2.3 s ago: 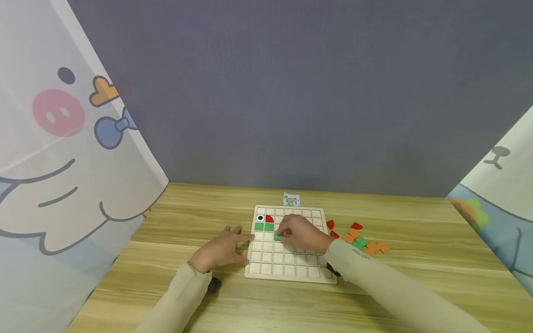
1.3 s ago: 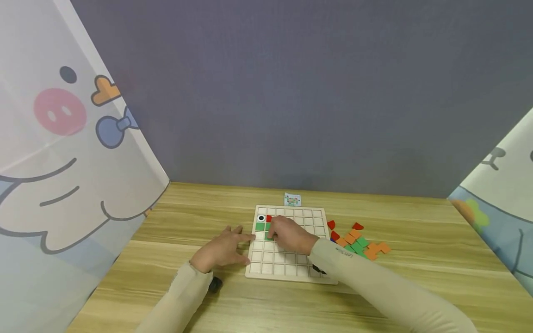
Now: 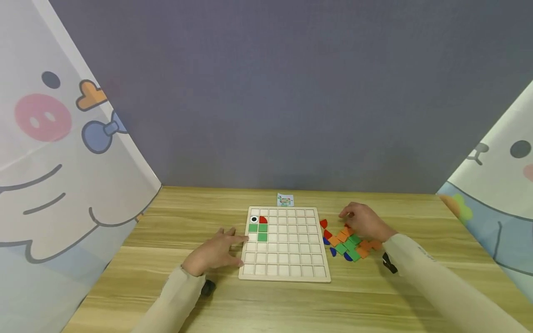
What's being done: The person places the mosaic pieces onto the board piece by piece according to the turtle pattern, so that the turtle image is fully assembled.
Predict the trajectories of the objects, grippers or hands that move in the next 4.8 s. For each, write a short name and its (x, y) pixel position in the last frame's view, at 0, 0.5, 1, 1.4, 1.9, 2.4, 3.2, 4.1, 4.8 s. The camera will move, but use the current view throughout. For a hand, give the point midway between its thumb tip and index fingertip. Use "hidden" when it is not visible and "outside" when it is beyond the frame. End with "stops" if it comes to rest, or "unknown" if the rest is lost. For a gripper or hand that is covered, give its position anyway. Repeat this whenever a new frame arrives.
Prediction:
red quarter-circle tile: (348, 224) (348, 224) (348, 224) (332, 221) (286, 238) (263, 248) stops
right hand: (347, 223) (352, 226) (351, 230) (332, 228) (285, 247) (263, 257) (259, 252) (264, 253) (283, 243)

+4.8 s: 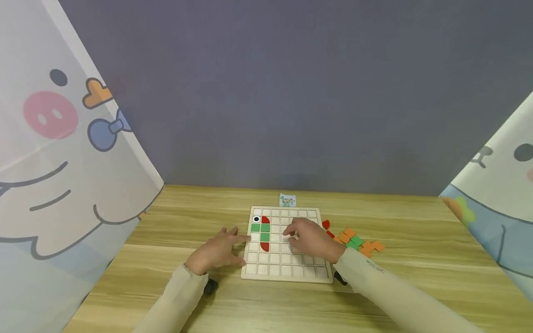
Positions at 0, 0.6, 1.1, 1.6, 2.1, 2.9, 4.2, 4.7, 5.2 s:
red quarter-circle tile: (326, 224) (326, 224) (326, 224) (326, 224) (328, 221) (333, 213) (288, 226) (278, 230) (277, 230)
right hand: (286, 243) (323, 237) (346, 235) (331, 230) (330, 228) (332, 218) (285, 234) (276, 235) (276, 234)

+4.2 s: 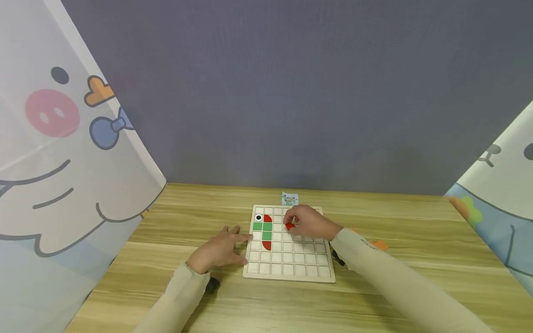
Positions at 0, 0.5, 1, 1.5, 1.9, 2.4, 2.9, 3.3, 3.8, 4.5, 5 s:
red quarter-circle tile: (290, 226) (279, 229) stops
orange square tile: (346, 238) (346, 238) (346, 238) (346, 238) (346, 238) (346, 238) (346, 238) (345, 239) (343, 233) (296, 236) (278, 238)
right hand: (287, 233) (278, 234) (278, 233) (278, 230) (299, 222) (331, 229) (346, 245) (346, 243) (345, 240) (295, 246) (276, 245)

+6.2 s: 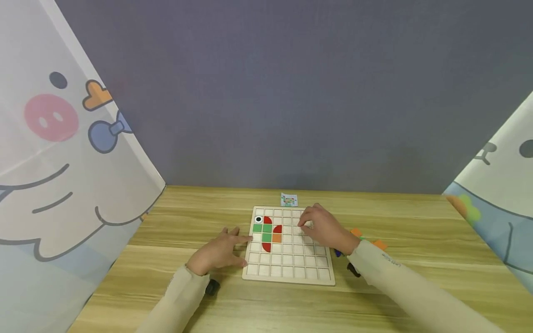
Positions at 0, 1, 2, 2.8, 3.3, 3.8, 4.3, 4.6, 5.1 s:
orange square tile: (356, 232) (356, 232) (330, 230) (286, 243) (284, 244) (279, 247) stops
right hand: (301, 234) (358, 238) (329, 236) (286, 251) (284, 252) (278, 255) stops

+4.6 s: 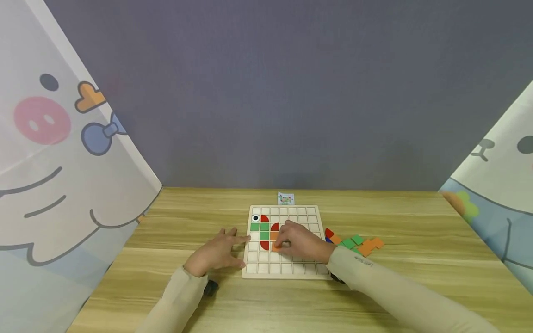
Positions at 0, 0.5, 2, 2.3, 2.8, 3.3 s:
right hand: (275, 256) (274, 256) (363, 234) (376, 237) (382, 249) (377, 251)

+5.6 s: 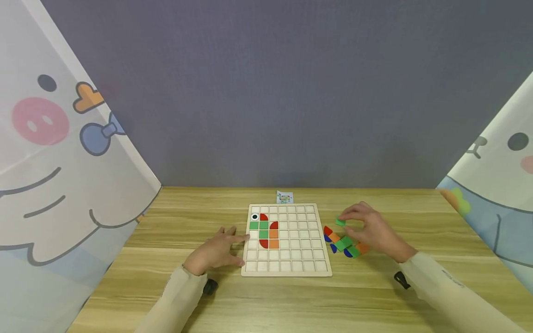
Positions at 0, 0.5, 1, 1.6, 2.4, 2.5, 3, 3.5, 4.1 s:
green square tile: (341, 222) (318, 222) (303, 225) (285, 225) stops
right hand: (344, 229) (321, 229) (304, 231) (286, 230) stops

